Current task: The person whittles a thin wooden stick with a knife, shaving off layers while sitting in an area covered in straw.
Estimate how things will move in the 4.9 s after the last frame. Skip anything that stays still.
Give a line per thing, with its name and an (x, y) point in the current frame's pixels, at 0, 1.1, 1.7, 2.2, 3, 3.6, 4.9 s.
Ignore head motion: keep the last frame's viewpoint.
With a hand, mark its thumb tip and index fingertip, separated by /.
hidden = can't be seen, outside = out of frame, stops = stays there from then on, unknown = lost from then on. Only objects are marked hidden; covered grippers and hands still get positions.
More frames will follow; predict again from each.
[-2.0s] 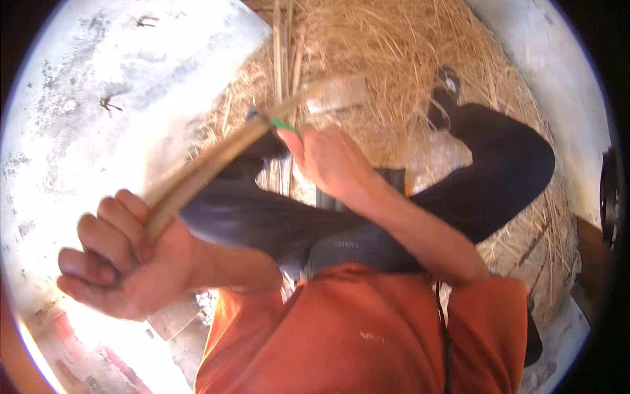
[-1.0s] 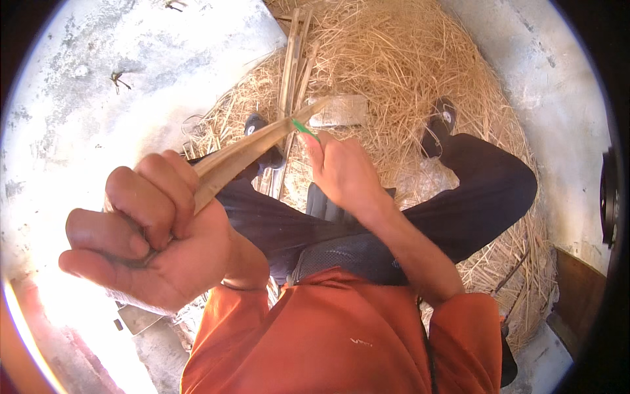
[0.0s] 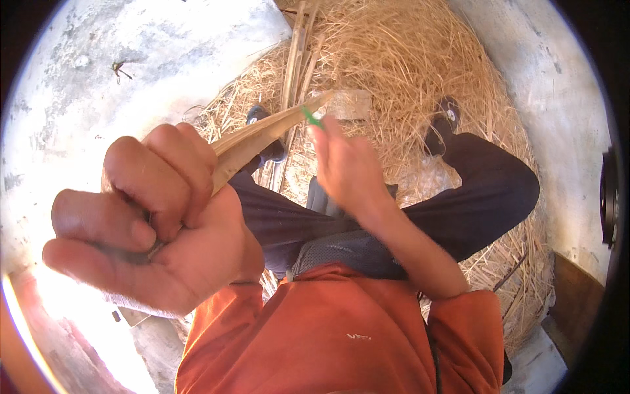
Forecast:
long flat bamboo strip: (274, 126) (286, 130) (280, 116) (278, 130) (272, 138) (266, 107) (285, 119)
green utility knife: (315, 121) (324, 124) (308, 133) (310, 126) (288, 188) (338, 156) (333, 140)
left hand: (61, 231)/(136, 249) (76, 247)/(158, 259) (57, 257)/(123, 242) (73, 281)/(138, 272) (161, 304)/(165, 279) (86, 293)/(114, 217) (125, 329)/(198, 273)
right hand: (318, 135)/(328, 138) (321, 133)/(330, 136) (310, 146)/(320, 149) (322, 141)/(333, 142) (295, 186)/(307, 185) (348, 145)/(330, 177) (328, 154)/(338, 160)

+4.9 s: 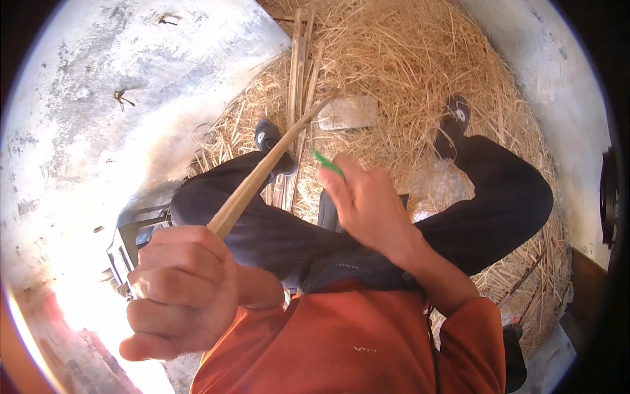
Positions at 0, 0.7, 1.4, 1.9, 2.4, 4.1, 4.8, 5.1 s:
long flat bamboo strip: (266, 165) (266, 157) (254, 173) (291, 66) (220, 67) (248, 160) (254, 149) (264, 148)
green utility knife: (330, 165) (313, 151) (293, 157) (318, 68) (354, 125) (284, 191) (289, 168) (292, 202)
left hand: (140, 360)/(196, 316) (130, 348)/(176, 304) outside/(205, 350) (114, 110)/(121, 63) unknown
right hand: (324, 182)/(337, 184) (314, 157)/(327, 159) (288, 144)/(277, 181) (311, 111)/(303, 109) (354, 138)/(343, 125) (280, 201)/(295, 195) (299, 177)/(308, 178) (287, 208)/(299, 199)

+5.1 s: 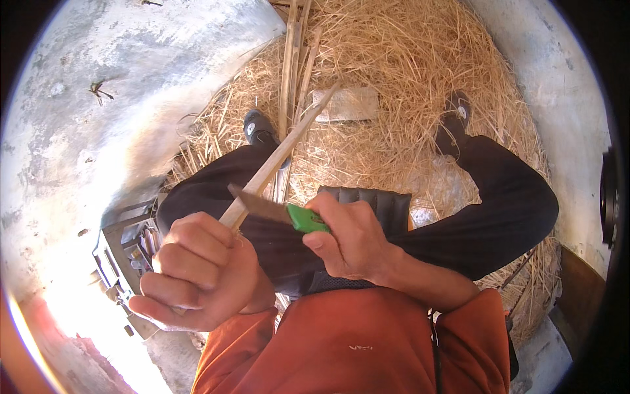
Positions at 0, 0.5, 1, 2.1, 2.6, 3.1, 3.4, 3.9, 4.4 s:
long flat bamboo strip: (278, 158) (295, 150) (289, 146) (272, 165) (275, 147) (256, 162) (258, 160) (276, 147) (252, 148)
green utility knife: (307, 220) (332, 125) (387, 129) (323, 148) (373, 126) (285, 202) (288, 188) (330, 135) (346, 107)
left hand: (132, 303)/(199, 297) (141, 313)/(203, 305) (118, 286)/(182, 287) (121, 270)/(185, 283) (108, 268)/(168, 277) (118, 278)/(180, 283) (115, 270)/(173, 277) (113, 269)/(176, 278) (109, 280)/(162, 269)
right hand: (302, 228)/(314, 215) (335, 132)/(344, 137) (385, 127)/(387, 135) (318, 157)/(334, 161) (376, 133)/(380, 140) (283, 218)/(297, 214) (287, 201)/(301, 196) (336, 149)/(344, 151) (348, 116)/(350, 122)

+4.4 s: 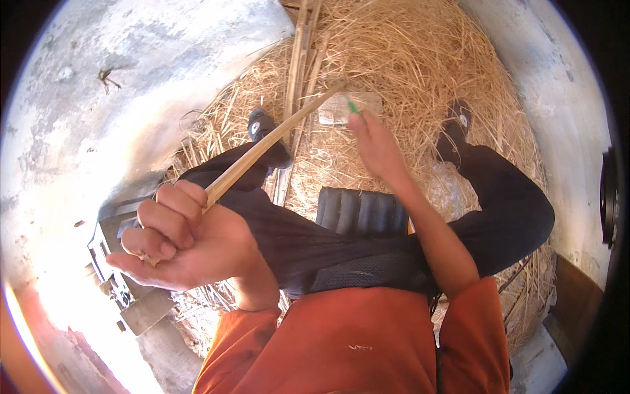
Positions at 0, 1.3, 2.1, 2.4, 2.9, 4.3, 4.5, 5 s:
long flat bamboo strip: (271, 138) (274, 154) (279, 147) (278, 151) (279, 147) (294, 139) (283, 147) (292, 139)
green utility knife: (354, 109) (290, 160) (300, 140) (372, 125) (315, 145) (297, 174) (304, 165) (335, 144)
left hand: (112, 265)/(170, 255) (119, 260)/(185, 247) (106, 237)/(175, 228) (109, 241)/(174, 234) (126, 240)/(188, 254) (152, 287)/(212, 262) (145, 292)/(194, 248) (142, 265)/(193, 248)
right hand: (356, 117)/(357, 124) (289, 177)/(303, 173) (297, 154)/(312, 154) (361, 136)/(365, 126) (319, 161)/(327, 170) (285, 182)/(310, 183) (296, 178)/(319, 178) (342, 157)/(342, 170)

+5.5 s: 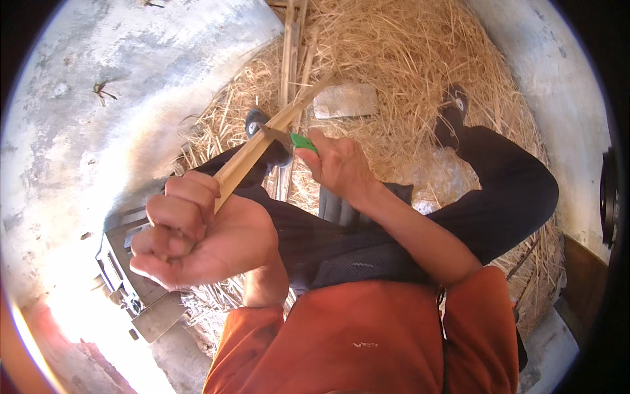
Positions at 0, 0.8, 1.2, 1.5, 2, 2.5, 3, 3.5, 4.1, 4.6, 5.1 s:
long flat bamboo strip: (271, 130) (280, 129) (272, 127) (253, 126) (264, 121) (274, 127) (282, 128) (300, 129) (282, 114) (269, 127) (272, 124)
green utility knife: (304, 144) (327, 105) (331, 115) (307, 81) (346, 90) (358, 104) (284, 176) (326, 141) (292, 167) (314, 136) (303, 145)
left hand: (137, 244)/(188, 251) (130, 250)/(187, 231) (120, 214)/(172, 223) (98, 213)/(156, 210) (111, 214)/(163, 232) (126, 233)/(179, 248) (139, 258)/(197, 257) (165, 270)/(226, 266) (137, 259)/(192, 243) (131, 246)/(189, 240) (132, 261)/(190, 242)
right hand: (300, 153)/(314, 148) (323, 106)/(341, 116) (330, 97)/(332, 129) (321, 99)/(325, 107) (348, 97)/(347, 103) (358, 105)/(367, 112) (279, 189)/(297, 191) (326, 145)/(338, 154) (288, 186)/(307, 184) (313, 156)/(321, 147) (299, 154)/(315, 160)

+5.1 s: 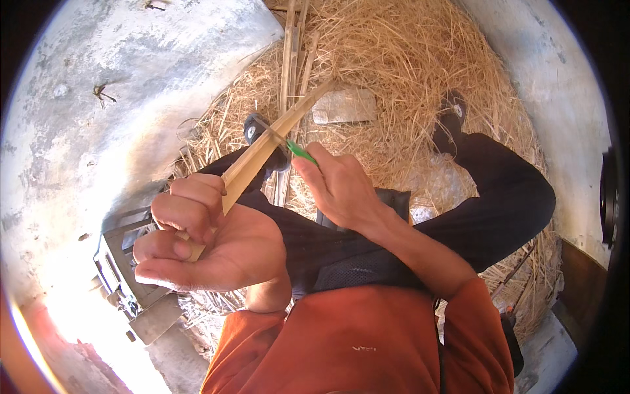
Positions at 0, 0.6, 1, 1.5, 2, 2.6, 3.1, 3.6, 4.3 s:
long flat bamboo strip: (273, 136) (260, 135) (272, 132) (267, 128) (271, 138) (275, 142) (275, 138) (292, 132) (299, 133)
green utility knife: (302, 154) (368, 136) (301, 130) (391, 126) (284, 167) (335, 129) (311, 175) (329, 134) (329, 139)
left hand: (135, 270)/(192, 252) (118, 260)/(167, 248) (137, 260)/(194, 252) (123, 253)/(179, 248) (125, 247)/(182, 258) (135, 249)/(187, 260) (169, 262)/(212, 263) (204, 278)/(234, 269) (192, 276)/(226, 269)
right hand: (299, 162)/(314, 168) (366, 141)/(374, 147) (293, 141)/(312, 144) (389, 130)/(393, 138) (281, 178)/(301, 181) (333, 141)/(340, 143) (303, 181)/(317, 185) (323, 139)/(336, 151) (324, 144)/(336, 153)

